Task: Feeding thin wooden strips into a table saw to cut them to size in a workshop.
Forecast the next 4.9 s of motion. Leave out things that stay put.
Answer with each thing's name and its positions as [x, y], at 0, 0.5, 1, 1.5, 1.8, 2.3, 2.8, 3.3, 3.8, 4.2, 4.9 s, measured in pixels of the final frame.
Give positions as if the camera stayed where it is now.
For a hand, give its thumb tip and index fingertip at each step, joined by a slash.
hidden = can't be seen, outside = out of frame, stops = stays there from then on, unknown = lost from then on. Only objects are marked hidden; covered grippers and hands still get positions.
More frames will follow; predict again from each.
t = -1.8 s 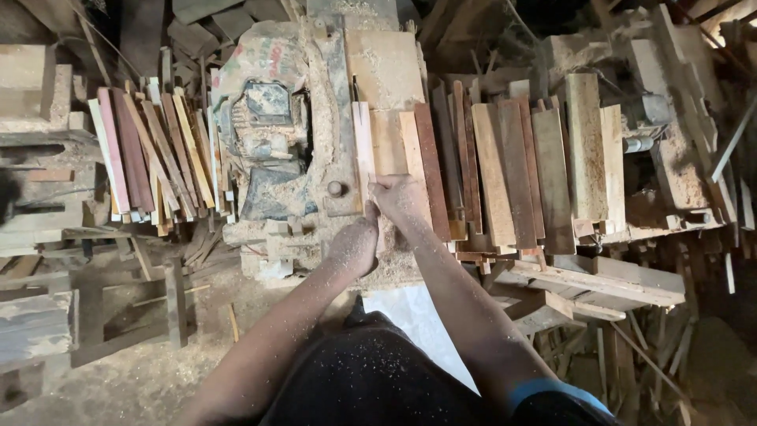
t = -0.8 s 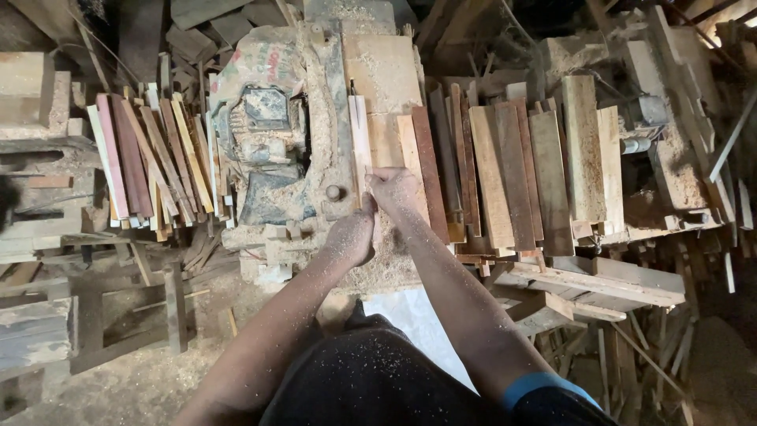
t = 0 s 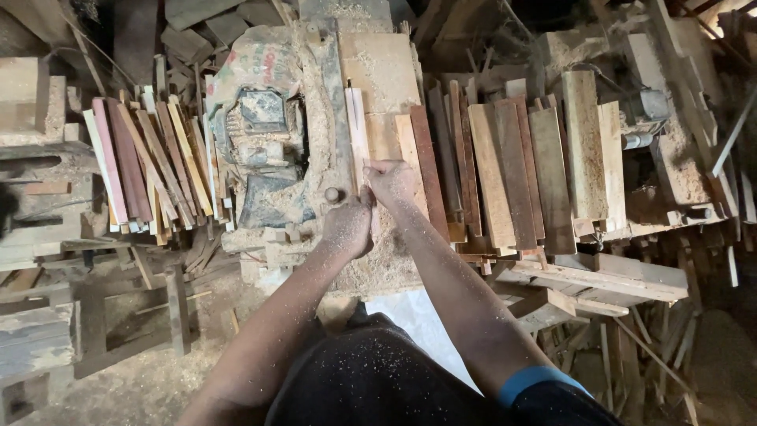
pale pinkish-white wooden strip: [361, 157] [360, 153] [359, 148] [358, 141] [357, 142] [378, 226] [420, 186] [418, 184] [416, 203] [416, 192] [412, 186]
light orange wooden strip: [409, 160] [409, 160] [409, 160] [409, 160] [409, 160] [409, 160] [409, 160] [405, 172] [400, 185] [395, 197] [388, 189]
dark red-brown wooden strip: [428, 172] [428, 172] [428, 172] [428, 172] [428, 172] [428, 172] [428, 172] [428, 172] [428, 172] [431, 174] [454, 186]
left hand: [359, 230]/[362, 191] [358, 227]/[361, 188] [357, 221]/[361, 183] [362, 227]/[361, 178] [362, 225]/[360, 176] [382, 289]/[378, 278] [431, 237]/[423, 214] [410, 230]/[407, 206] [422, 269]/[404, 250] [411, 253]/[403, 246] [407, 252]/[389, 232]
right hand: [362, 172]/[363, 166] [360, 169]/[360, 164] [356, 163]/[354, 158] [353, 158]/[352, 154] [354, 159]/[354, 157] [367, 250]/[379, 242] [418, 199]/[431, 190] [464, 196]/[455, 197] [407, 217]/[420, 216] [408, 227]/[441, 205] [465, 205]/[438, 214]

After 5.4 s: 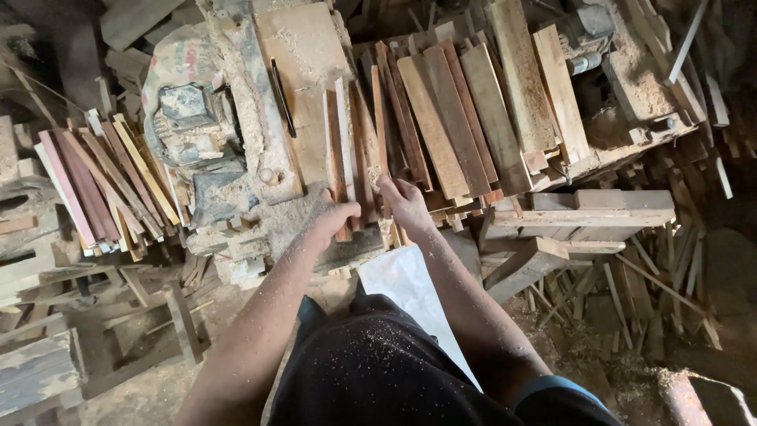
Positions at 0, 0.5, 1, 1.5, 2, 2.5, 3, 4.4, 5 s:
pale pinkish-white wooden strip: [348, 149] [355, 147] [143, 159] [53, 188] [82, 182] [91, 193] stops
light orange wooden strip: [335, 161] [341, 155] [126, 172] [39, 194] [56, 187] [75, 206] stops
dark red-brown wooden strip: [381, 136] [372, 149] [163, 151] [66, 180] [94, 171] [107, 183] stops
tan wooden board: [433, 128] [433, 128] [433, 128] [433, 128] [433, 128] [433, 128] [433, 128] [373, 153] [330, 194]
left hand: [361, 222]/[345, 210] [369, 222]/[335, 200] [192, 228]/[175, 212] [92, 226]/[79, 218] [114, 227]/[82, 217] [125, 197]/[103, 166] [368, 157]/[366, 131] [366, 159]/[368, 167] [331, 217]/[325, 221]
right hand: [380, 178]/[378, 194] [362, 213]/[375, 215] [198, 225]/[213, 215] [93, 222]/[107, 216] [116, 218]/[137, 197] [133, 186]/[128, 158] [375, 143]/[390, 119] [378, 138]/[386, 125] [330, 190]/[338, 182]

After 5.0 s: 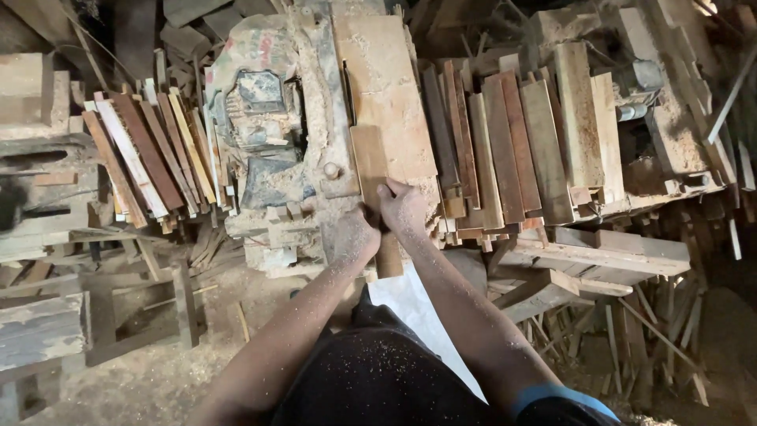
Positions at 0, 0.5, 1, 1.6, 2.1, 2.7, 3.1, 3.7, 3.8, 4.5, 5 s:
tan wooden board: [376, 196] [371, 193] [371, 180] [370, 155] [368, 133] [374, 197] [385, 169] [376, 203] [374, 200] [370, 188] [369, 167]
left hand: [378, 219]/[370, 222] [392, 258]/[367, 220] [375, 257]/[366, 214] [379, 232]/[367, 194] [366, 198]/[367, 189] [381, 236]/[365, 235] [361, 185]/[366, 198] [373, 247]/[367, 236] [373, 255]/[362, 229] [374, 272]/[368, 221] [368, 245]/[368, 197]
right hand: [377, 193]/[383, 187] [374, 189]/[379, 184] [374, 170]/[377, 166] [376, 172]/[378, 169] [373, 154]/[377, 149] [387, 212]/[386, 205] [385, 184]/[385, 160] [382, 187]/[383, 189] [378, 181]/[378, 181] [373, 168]/[373, 169] [370, 177]/[373, 175]

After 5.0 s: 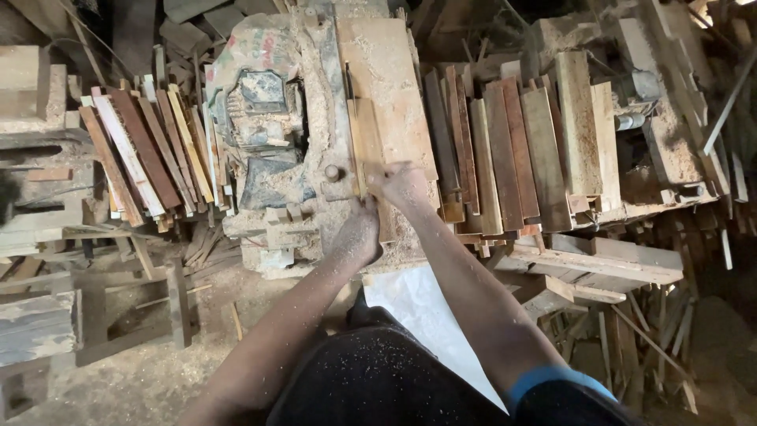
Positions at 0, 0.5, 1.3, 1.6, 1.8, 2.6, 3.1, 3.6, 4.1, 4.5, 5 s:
tan wooden board: [369, 167] [365, 144] [373, 193] [403, 196] [427, 166] [379, 209] [370, 200] [370, 195] [370, 182] [367, 169] [366, 152]
thin yellowish wooden strip: hidden hidden hidden [383, 185] [411, 154] [408, 138] stops
left hand: [367, 245]/[368, 196] [360, 205]/[365, 184] [387, 247]/[365, 229] [399, 232]/[388, 228] [422, 206]/[410, 200] [376, 237]/[369, 227] [386, 274]/[368, 230] [375, 279]/[370, 233] [368, 266]/[369, 223] [364, 245]/[368, 207] [359, 222]/[365, 194]
right hand: [369, 176]/[373, 174] [362, 167]/[365, 160] [370, 211]/[377, 209] [404, 204]/[409, 198] [427, 180]/[432, 174] [379, 206]/[380, 205] [370, 191]/[366, 194] [372, 183]/[367, 185] [370, 173]/[366, 171] [369, 192]/[370, 190] [370, 175]/[369, 173]

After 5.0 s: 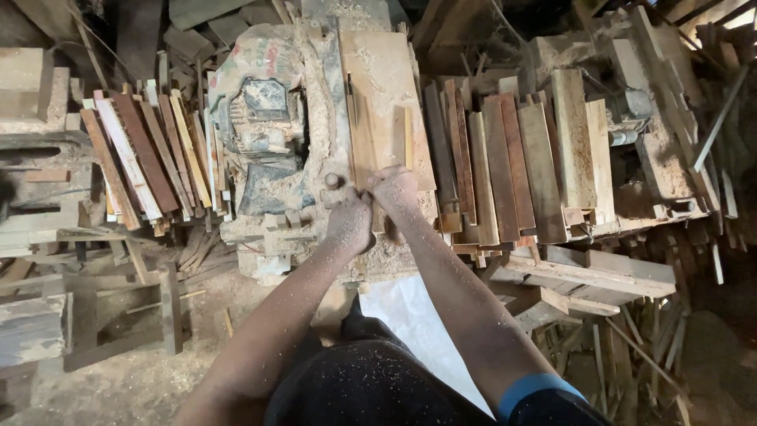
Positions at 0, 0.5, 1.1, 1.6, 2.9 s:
tan wooden board: [364, 161] [360, 139] [365, 170] [384, 206] [369, 202]
left hand: [356, 229]/[364, 202] [359, 207]/[364, 184] [390, 230]/[369, 215] [372, 206]/[373, 224] [379, 285]/[365, 231]
right hand: [368, 183]/[367, 182] [368, 164]/[368, 163] [379, 195]/[378, 197] [394, 200]/[383, 185] [370, 190]/[370, 193]

